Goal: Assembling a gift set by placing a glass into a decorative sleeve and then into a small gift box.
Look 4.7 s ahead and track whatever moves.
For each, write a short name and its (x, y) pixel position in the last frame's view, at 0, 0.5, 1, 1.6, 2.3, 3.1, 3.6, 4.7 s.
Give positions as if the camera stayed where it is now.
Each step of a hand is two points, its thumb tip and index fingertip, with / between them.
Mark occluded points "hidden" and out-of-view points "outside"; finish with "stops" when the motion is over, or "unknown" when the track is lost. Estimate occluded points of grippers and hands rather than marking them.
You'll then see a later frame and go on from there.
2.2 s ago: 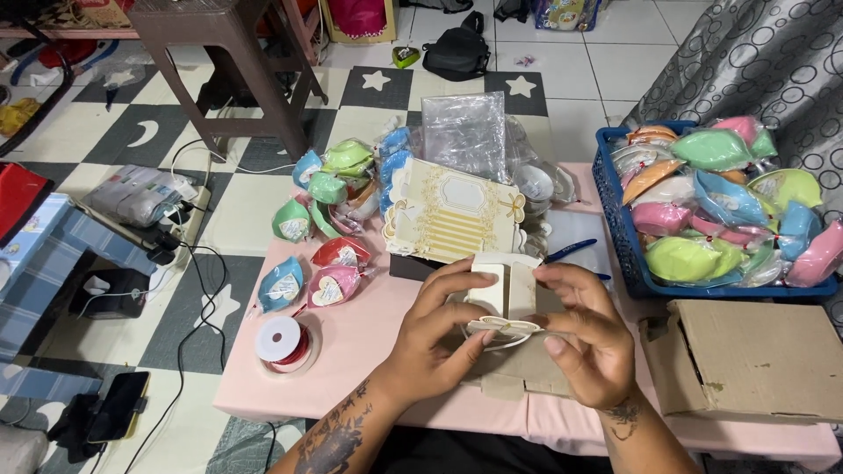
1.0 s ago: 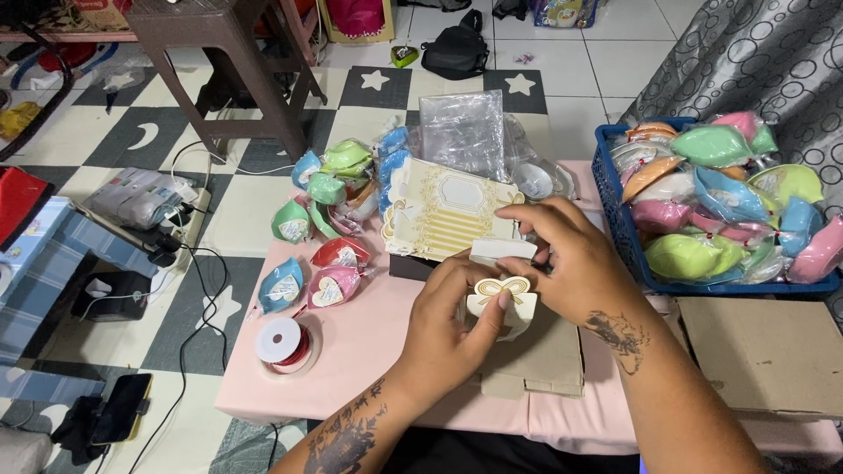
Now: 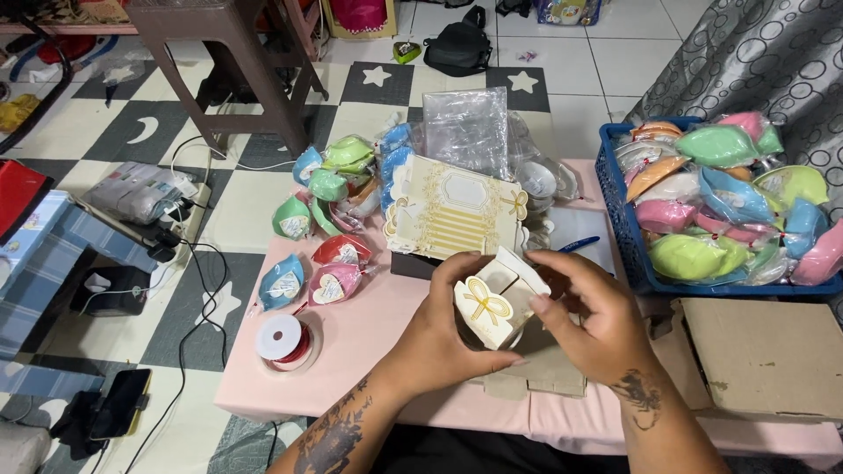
small cream gift box with gold bow: (498, 300) (361, 291) (389, 309) (387, 314) (387, 314) (387, 314) (431, 314) (451, 326)
flat brown cardboard box with front tab: (537, 361) (537, 361) (476, 330) (495, 329) (592, 329) (567, 323) (591, 328) (591, 328)
left hand: (517, 362)/(477, 256) (394, 318)/(318, 266) (422, 341)/(360, 292) (434, 397)/(412, 336) (504, 412)/(498, 337) (364, 381)/(349, 362) (448, 352)/(412, 293) (441, 332)/(446, 326)
right hand: (536, 299)/(531, 257) (571, 313)/(571, 282) (571, 327)/(583, 279) (570, 339)/(567, 311) (655, 356)/(673, 319) (576, 336)/(575, 302) (463, 313)/(452, 278) (474, 314)/(458, 298)

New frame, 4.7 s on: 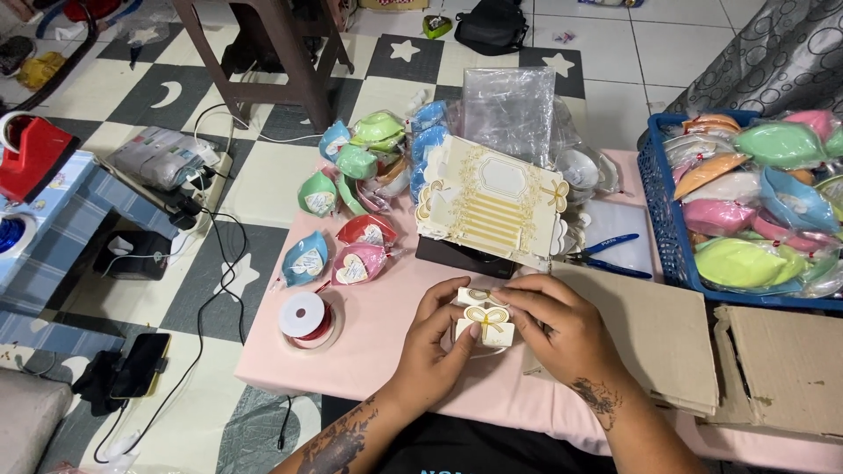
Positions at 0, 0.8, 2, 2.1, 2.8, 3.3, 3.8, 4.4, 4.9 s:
small cream gift box with gold bow: (485, 320) (482, 314) (479, 319) (479, 319) (483, 313) (483, 315) (482, 319) (468, 326) (470, 327)
left hand: (475, 325)/(479, 319) (479, 302)/(470, 296) (478, 308)/(476, 288) (475, 308)/(482, 296) (485, 305)/(471, 304) (477, 311)/(463, 313) (479, 315)/(467, 310) (459, 313)/(456, 272) (472, 313)/(471, 286)
right hand: (510, 309)/(495, 292) (515, 296)/(503, 285) (504, 326)/(500, 303) (503, 326)/(497, 297) (508, 287)/(491, 280) (511, 289)/(492, 290) (507, 297)/(491, 286) (490, 361)/(496, 311) (482, 380)/(495, 333)

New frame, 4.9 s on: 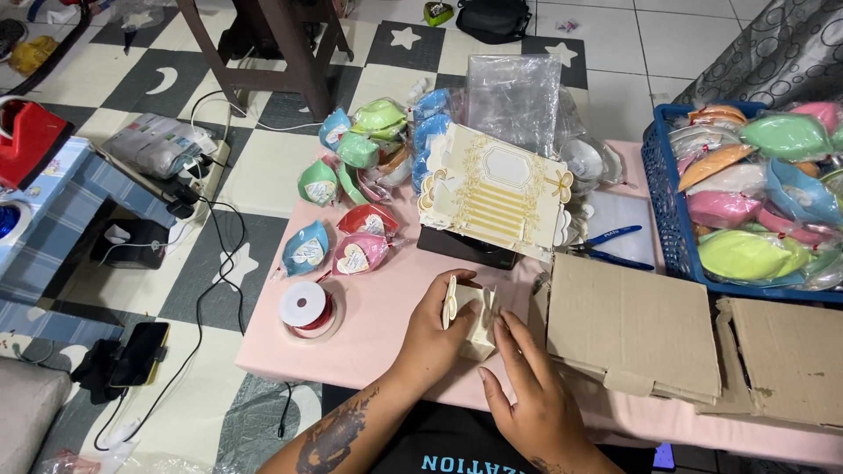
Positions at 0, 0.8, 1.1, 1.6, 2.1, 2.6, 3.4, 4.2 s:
left hand: (474, 303)/(474, 276) (463, 301)/(484, 282) (465, 300)/(484, 301) (471, 326)/(483, 299) (454, 306)/(445, 295) (456, 304)/(446, 292) (464, 301)/(456, 289) (463, 290)/(474, 285)
right hand: (484, 370)/(497, 323) (486, 364)/(489, 330) (486, 363)/(491, 331) (487, 357)/(488, 326) (479, 347)/(480, 320) (460, 353)/(466, 293) (485, 344)/(474, 308) (499, 340)/(480, 307)

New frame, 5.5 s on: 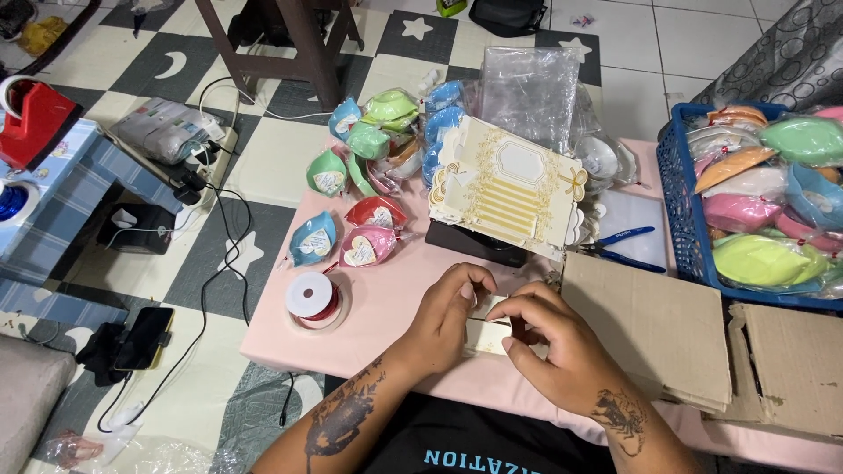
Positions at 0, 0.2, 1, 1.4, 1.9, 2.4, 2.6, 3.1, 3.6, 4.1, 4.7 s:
left hand: (465, 288)/(490, 292) (485, 292)/(499, 287) (486, 288)/(495, 293) (456, 297)/(473, 296) (502, 372)/(463, 310) (494, 353)/(487, 293) (493, 354)/(480, 308) (484, 336)/(474, 343) (478, 324)/(475, 335) (473, 326)/(470, 335) (468, 328)/(468, 335)
right hand: (508, 340)/(489, 320) (508, 344)/(487, 321) (498, 347)/(480, 312) (507, 331)/(491, 321) (505, 328)/(499, 310) (512, 327)/(511, 333) (512, 315)/(527, 308) (501, 319)/(495, 287) (506, 318)/(493, 304) (506, 319)/(492, 308) (506, 322)/(493, 313)

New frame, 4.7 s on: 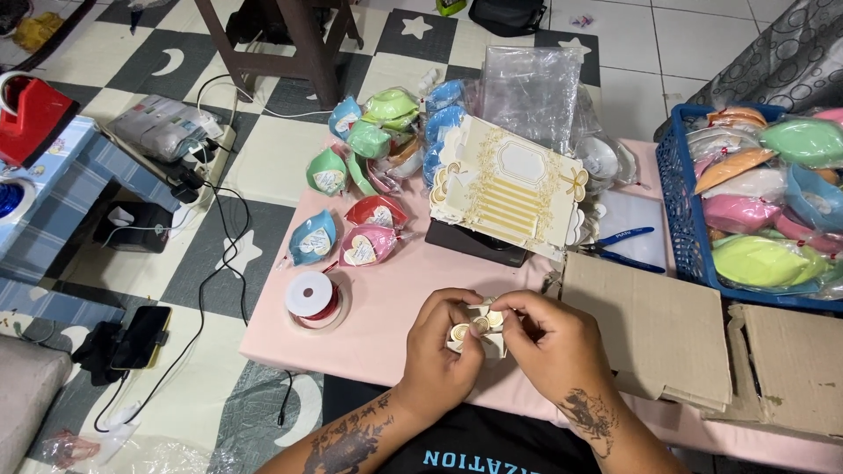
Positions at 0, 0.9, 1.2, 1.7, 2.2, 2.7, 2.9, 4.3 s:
left hand: (470, 327)/(469, 333) (471, 321)/(469, 327) (479, 326)/(471, 324) (484, 331)/(481, 323) (490, 342)/(495, 316) (481, 321)/(478, 312) (479, 307)/(481, 300) (454, 326)/(453, 324)
right hand: (507, 320)/(494, 311) (504, 324)/(485, 315) (505, 327)/(486, 319) (514, 343)/(498, 315) (519, 347)/(500, 320) (518, 341)/(503, 327) (521, 335)/(508, 319) (486, 324)/(459, 295)

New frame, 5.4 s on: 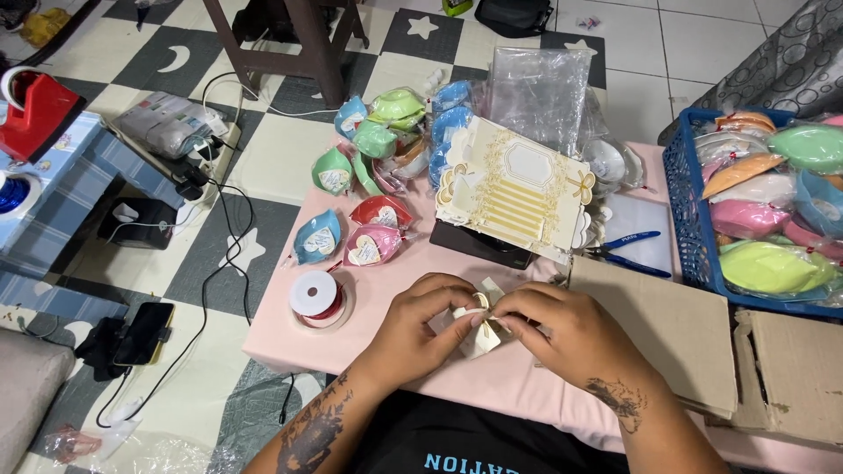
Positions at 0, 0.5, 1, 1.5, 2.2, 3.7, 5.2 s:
small cream gift box with gold bow: (481, 320) (491, 318) (490, 315) (480, 321) (485, 312) (483, 315) (465, 290)
left hand: (479, 318)/(478, 307) (484, 312)/(483, 306) (481, 301)/(482, 297) (479, 316)/(479, 292) (465, 296)/(483, 280) (481, 307)/(497, 273) (468, 320)/(460, 291)
right hand: (507, 323)/(497, 316) (526, 301)/(508, 295) (521, 304)/(500, 295) (502, 324)/(492, 316) (494, 348)/(482, 328) (473, 363)/(502, 327) (489, 320)/(475, 285)

